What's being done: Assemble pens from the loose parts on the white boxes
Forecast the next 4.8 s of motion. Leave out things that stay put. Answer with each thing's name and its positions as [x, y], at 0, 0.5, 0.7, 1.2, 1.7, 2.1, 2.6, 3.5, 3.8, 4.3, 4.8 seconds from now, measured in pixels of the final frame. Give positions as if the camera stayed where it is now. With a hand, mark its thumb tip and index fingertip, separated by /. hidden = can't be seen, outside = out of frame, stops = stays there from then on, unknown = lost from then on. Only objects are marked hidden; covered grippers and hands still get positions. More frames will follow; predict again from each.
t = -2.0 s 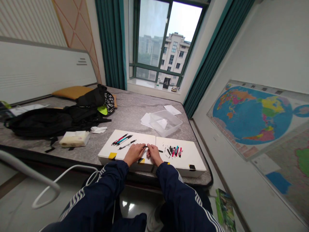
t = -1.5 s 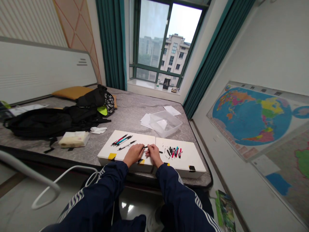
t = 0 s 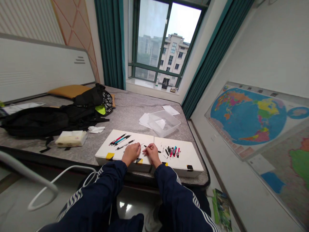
black and clear pen barrel: [147, 147] [162, 155] [181, 154] [182, 154] hidden hidden hidden hidden hidden hidden hidden
thin pen refill: [141, 145] [141, 145] [141, 145] [141, 145] [141, 144] [142, 146] [144, 144] [144, 146] [148, 148] [183, 154] hidden
right hand: [145, 147]/[149, 146] [162, 155]/[163, 154] [181, 152]/[181, 154] [180, 153]/[182, 153] [166, 146]/[165, 148] [142, 145]/[142, 145] [175, 146]/[176, 149] [145, 149]/[145, 148] [150, 146]/[150, 147] [182, 152]/[185, 157] [186, 149]/[184, 153]

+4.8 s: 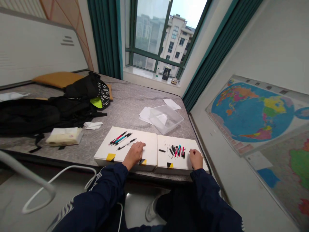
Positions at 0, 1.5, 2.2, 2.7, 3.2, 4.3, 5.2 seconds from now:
teal pen: [124, 138] [139, 142] [143, 142] [141, 143] [141, 143] [140, 141] [140, 137]
left hand: [141, 150]/[146, 147] [138, 139]/[136, 139] [141, 141]/[140, 144] [138, 139]/[135, 148] [138, 139]/[135, 148] [135, 137]/[134, 145] [137, 138]/[135, 143]
right hand: [192, 149]/[190, 153] [148, 142]/[144, 149] [152, 141]/[147, 149] [149, 143]/[146, 148] [149, 143]/[147, 148] [149, 144]/[147, 145] [146, 145]/[147, 145]

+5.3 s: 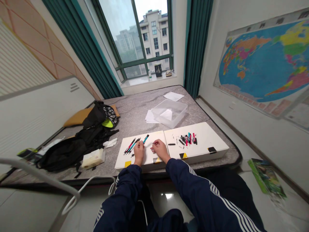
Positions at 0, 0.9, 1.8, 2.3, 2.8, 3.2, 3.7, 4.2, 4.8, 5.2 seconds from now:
teal pen: [145, 139] [150, 141] [153, 143] [190, 138] [203, 139] [199, 138] stops
left hand: [142, 141]/[143, 146] [146, 142]/[146, 147] [146, 142]/[148, 148] [148, 143]/[149, 149] [148, 143]/[149, 147] [145, 142]/[148, 148] stops
right hand: [153, 145]/[154, 144] [188, 137]/[188, 138] [155, 146]/[155, 137] [191, 140]/[191, 137] [203, 142]/[204, 139] [188, 144]/[186, 143] [153, 160]/[146, 164] [152, 163]/[150, 164] [193, 137]/[193, 137] [198, 134]/[198, 132]

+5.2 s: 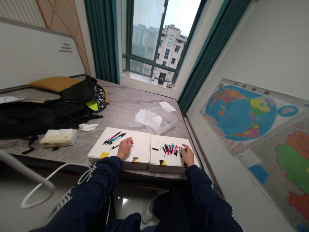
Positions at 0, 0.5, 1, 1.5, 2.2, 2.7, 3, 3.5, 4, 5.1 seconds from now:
black and clear pen: [116, 146] [116, 146] [116, 146] [116, 146] [116, 146] [116, 146] [116, 146] [116, 146] [116, 146] [137, 146]
left hand: [131, 138]/[133, 145] [143, 148]/[146, 155] [149, 158]/[152, 162] [153, 158]/[155, 164] [151, 168]/[154, 171] [151, 168]/[151, 167] [152, 168]/[151, 169] [145, 169]/[146, 171] [137, 162]/[139, 165] [135, 148]/[141, 144]
right hand: [182, 148]/[182, 146] [150, 162]/[149, 155] [150, 169]/[147, 169] [154, 171]/[151, 171] [154, 177]/[152, 179] [152, 176]/[151, 176] [153, 178]/[150, 178] [171, 159]/[171, 159] [180, 150]/[181, 151] [144, 141]/[141, 150]

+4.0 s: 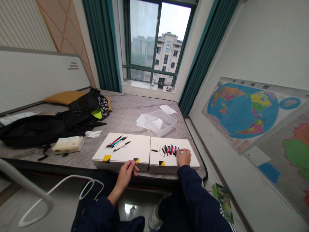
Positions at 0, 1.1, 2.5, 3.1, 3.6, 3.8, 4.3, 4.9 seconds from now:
black and clear pen: [122, 146] [137, 147] [139, 148] [139, 147] [139, 148] [139, 147] [139, 148] [137, 147]
left hand: [135, 162]/[137, 165] [135, 150]/[140, 146] [138, 150]/[139, 148] [138, 149]/[139, 148] stops
right hand: [178, 150]/[180, 151] [142, 143]/[140, 151] [143, 144]/[141, 152] [143, 143]/[141, 151] [142, 144]/[142, 149] [142, 144]/[142, 149] [142, 144]/[143, 149] [149, 145]/[149, 144]

